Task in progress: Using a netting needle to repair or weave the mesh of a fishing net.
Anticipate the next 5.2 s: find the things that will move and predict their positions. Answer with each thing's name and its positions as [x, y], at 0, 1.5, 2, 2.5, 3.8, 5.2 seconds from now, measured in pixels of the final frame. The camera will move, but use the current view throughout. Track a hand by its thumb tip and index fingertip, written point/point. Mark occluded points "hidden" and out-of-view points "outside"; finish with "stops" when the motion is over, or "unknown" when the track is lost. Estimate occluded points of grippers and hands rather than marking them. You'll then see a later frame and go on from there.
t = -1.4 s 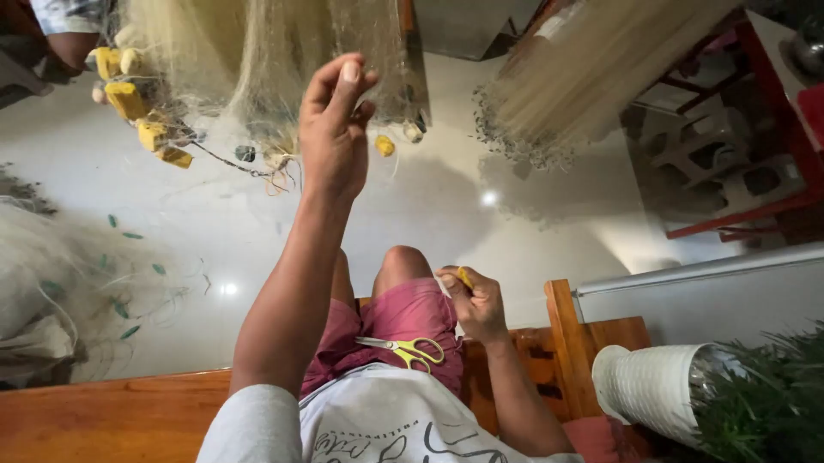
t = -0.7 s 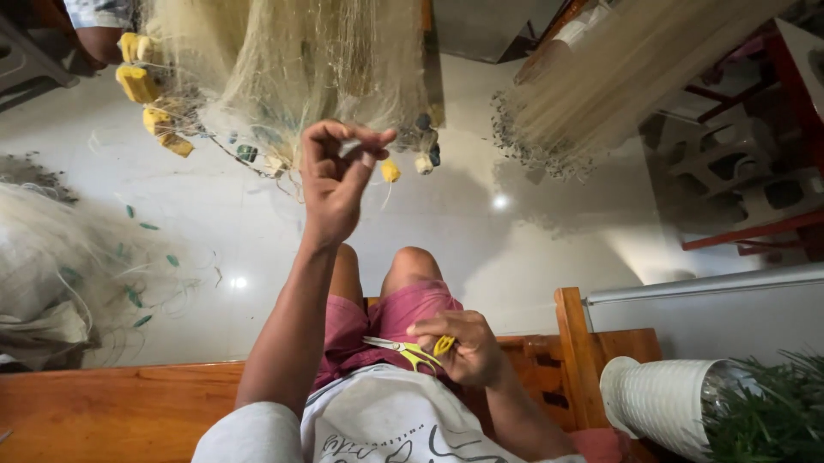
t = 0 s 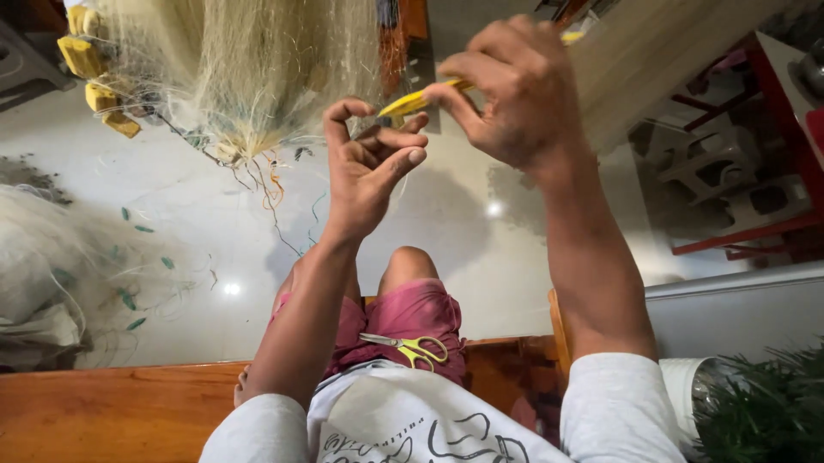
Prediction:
yellow netting needle: [463, 81] [431, 135] [421, 200] [388, 269] [414, 328] [465, 97]
fishing net with yellow floats: [268, 67] [344, 79] [326, 80] [280, 74] [313, 96] [316, 72]
left hand: [418, 155]/[372, 117] [357, 156]/[377, 136] [371, 140]/[362, 122] [364, 133]/[353, 120] [376, 169]/[375, 155] [394, 107]/[408, 113]
right hand: [424, 90]/[443, 76] [424, 145]/[417, 120] [420, 216]/[409, 205] [391, 268]/[365, 251] [398, 316]/[380, 303] [456, 107]/[459, 59]

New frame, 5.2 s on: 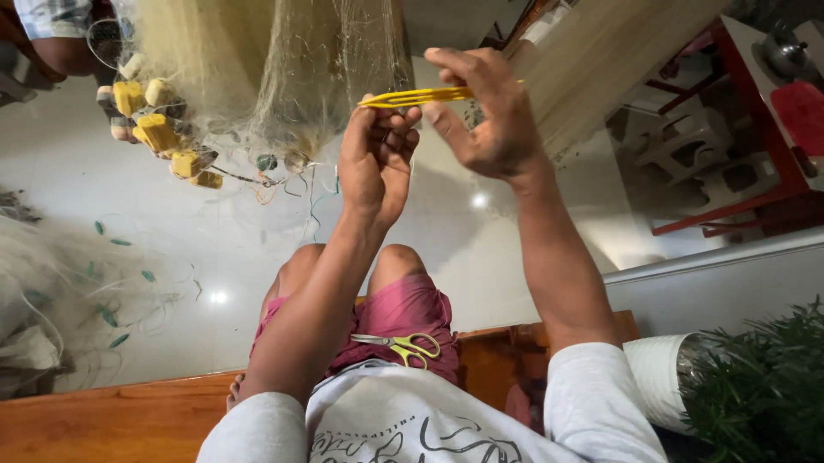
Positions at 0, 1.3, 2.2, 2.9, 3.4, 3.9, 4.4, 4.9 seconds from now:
yellow netting needle: [440, 94] [527, 209] [454, 243] [447, 263] [419, 288] [429, 97] [330, 368] [433, 162]
fishing net with yellow floats: [286, 75] [302, 77] [276, 76] [293, 79] [297, 77] [293, 81] [289, 78] [267, 78]
left hand: [369, 107]/[384, 112] [390, 101]/[407, 122] [374, 78]/[385, 74] [328, 130]/[343, 133] [390, 156]/[349, 124] [403, 160]/[355, 122] [401, 153]/[365, 123] [339, 160]/[323, 121]
right hand: [431, 105]/[432, 56] [524, 228]/[531, 201] [444, 245]/[438, 230] [426, 260]/[417, 249] [436, 331]/[403, 266] [403, 106]/[418, 95] [388, 299]/[371, 303] [444, 173]/[439, 157]

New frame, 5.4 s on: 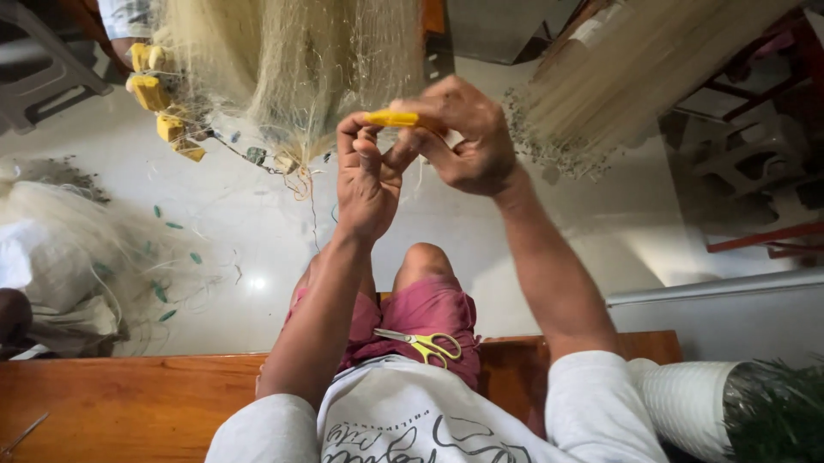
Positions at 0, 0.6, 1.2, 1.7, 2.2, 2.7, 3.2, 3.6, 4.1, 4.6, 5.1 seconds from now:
yellow netting needle: [402, 118] [401, 207] [401, 259] [421, 271] [461, 277] [454, 142] [424, 110] [536, 114] [519, 192] [478, 227] [503, 221]
fishing net with yellow floats: [306, 71] [321, 85] [332, 88] [320, 89] [305, 80] [289, 79] [301, 71] [311, 76] [322, 78] [321, 76] [324, 82]
left hand: [361, 145]/[367, 121] [392, 144]/[375, 123] [384, 146]/[374, 129] [380, 153]/[372, 137] [382, 153]/[375, 136] [377, 128]/[385, 134] [390, 122]/[402, 127] [422, 101]/[439, 113] [408, 108]/[424, 121] [416, 84]/[425, 73] [389, 140]/[398, 130]
right hand: [409, 132]/[399, 104] [398, 216]/[381, 193] [403, 261]/[383, 239] [415, 270]/[400, 256] [430, 266]/[417, 262] [482, 131]/[467, 109] [430, 121]/[432, 79] [504, 119]/[511, 94] [505, 205]/[520, 177] [459, 221]/[448, 216] [480, 215]/[468, 210]

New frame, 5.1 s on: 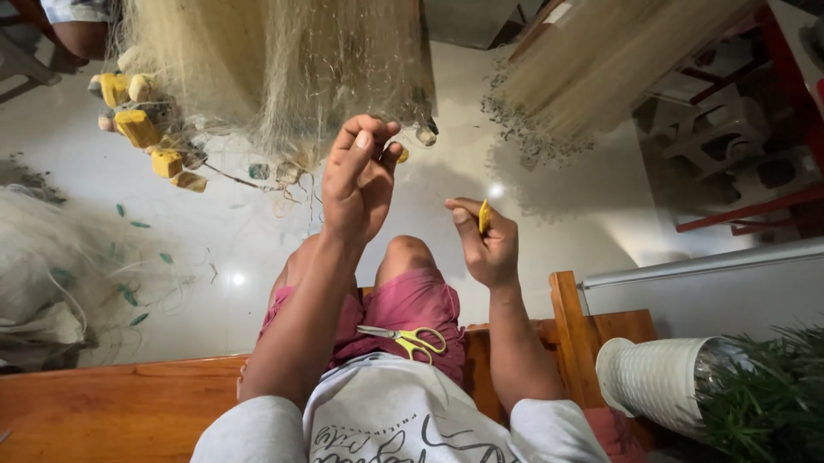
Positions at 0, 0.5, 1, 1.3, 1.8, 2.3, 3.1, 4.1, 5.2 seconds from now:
yellow netting needle: [484, 216] [439, 245] [433, 114] [464, 82] [391, 98] [334, 386] [408, 140] [388, 245] [413, 296]
fishing net with yellow floats: [290, 75] [289, 71] [273, 68] [257, 71] [246, 73] [262, 72] [308, 70] [277, 78] [278, 100]
left hand: [363, 137]/[373, 125] [352, 145]/[344, 123] [397, 142]/[347, 111] [406, 138]/[360, 111] [409, 155]/[370, 116] [398, 149]/[360, 115] [345, 151]/[354, 123] [361, 132]/[349, 114] [358, 173]/[353, 159]
right hand: [460, 210]/[449, 206] [412, 239]/[399, 231] [456, 120]/[462, 94] [434, 78]/[446, 64] [371, 137]/[361, 77] [322, 394]/[307, 400] [405, 154]/[402, 111] [379, 241]/[363, 225] [396, 289]/[381, 279]

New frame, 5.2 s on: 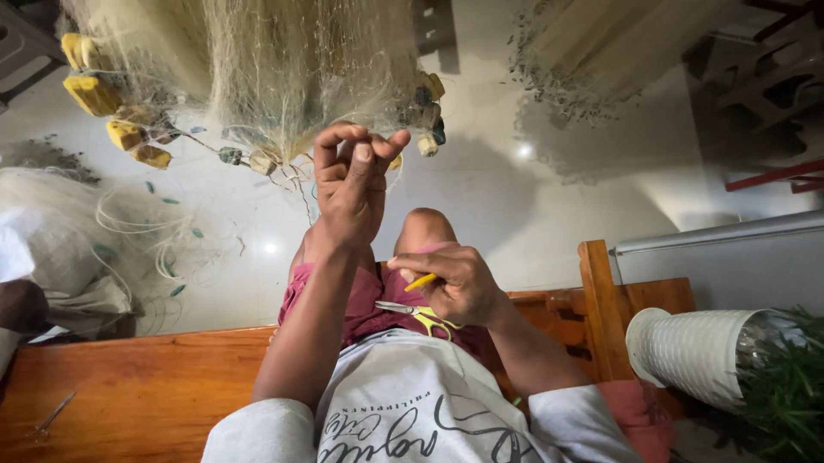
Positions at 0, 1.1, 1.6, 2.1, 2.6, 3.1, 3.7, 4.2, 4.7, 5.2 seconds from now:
yellow netting needle: [422, 280] [481, 47] [400, 42] outside [776, 233] [570, 251] [650, 226] [624, 203] [605, 210] [605, 219]
fishing net with yellow floats: [268, 71] [280, 31] [299, 27] [290, 45] [288, 49] [285, 48] [287, 30] [288, 28] [287, 34] [296, 43]
left hand: [361, 148]/[354, 134] [368, 61]/[391, 77] [424, 49]/[450, 57] [443, 58]/[462, 65] [421, 79]/[438, 92] [436, 68]/[474, 55] outside/[413, 11] [349, 12]/[361, 11] [406, 44]/[408, 30] [386, 78]/[391, 62]
right hand: [405, 273]/[389, 263] [447, 51]/[448, 24] [412, 40]/[401, 9] outside outside [576, 255]/[562, 242] [664, 224]/[650, 213] [637, 202]/[621, 194] [616, 211]/[600, 201] [618, 219]/[600, 210]

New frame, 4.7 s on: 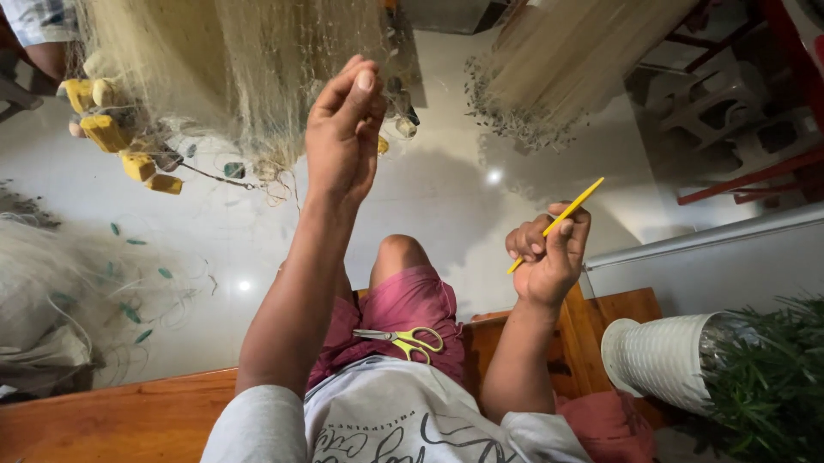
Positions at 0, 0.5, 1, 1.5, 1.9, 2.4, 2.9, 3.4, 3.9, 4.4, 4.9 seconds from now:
yellow netting needle: [558, 223] [558, 231] [501, 252] [441, 275] [415, 163] [408, 84] [345, 248] [501, 264] [412, 130] [392, 182] [425, 194]
fishing net with yellow floats: [255, 75] [263, 82] [261, 79] [260, 77] [244, 83] [230, 81] [226, 82] [221, 77] [244, 76] [253, 64] [258, 72]
left hand: [367, 81]/[368, 69] [350, 111]/[353, 98] [309, 142]/[315, 136] [360, 148]/[323, 133] [383, 140]/[319, 123] [381, 153]/[321, 139] [372, 153]/[334, 128] [336, 151]/[319, 132] [317, 156]/[307, 130] [335, 131]/[332, 119] [326, 122]/[323, 114]
right hand: [567, 223]/[552, 215] [569, 230]/[553, 223] [513, 257]/[496, 246] [447, 291]/[426, 279] [452, 169]/[441, 160] [366, 106]/[364, 102] [337, 229]/[329, 235] [477, 259]/[481, 269] [398, 138]/[384, 119] [379, 213]/[360, 191] [417, 184]/[417, 171]

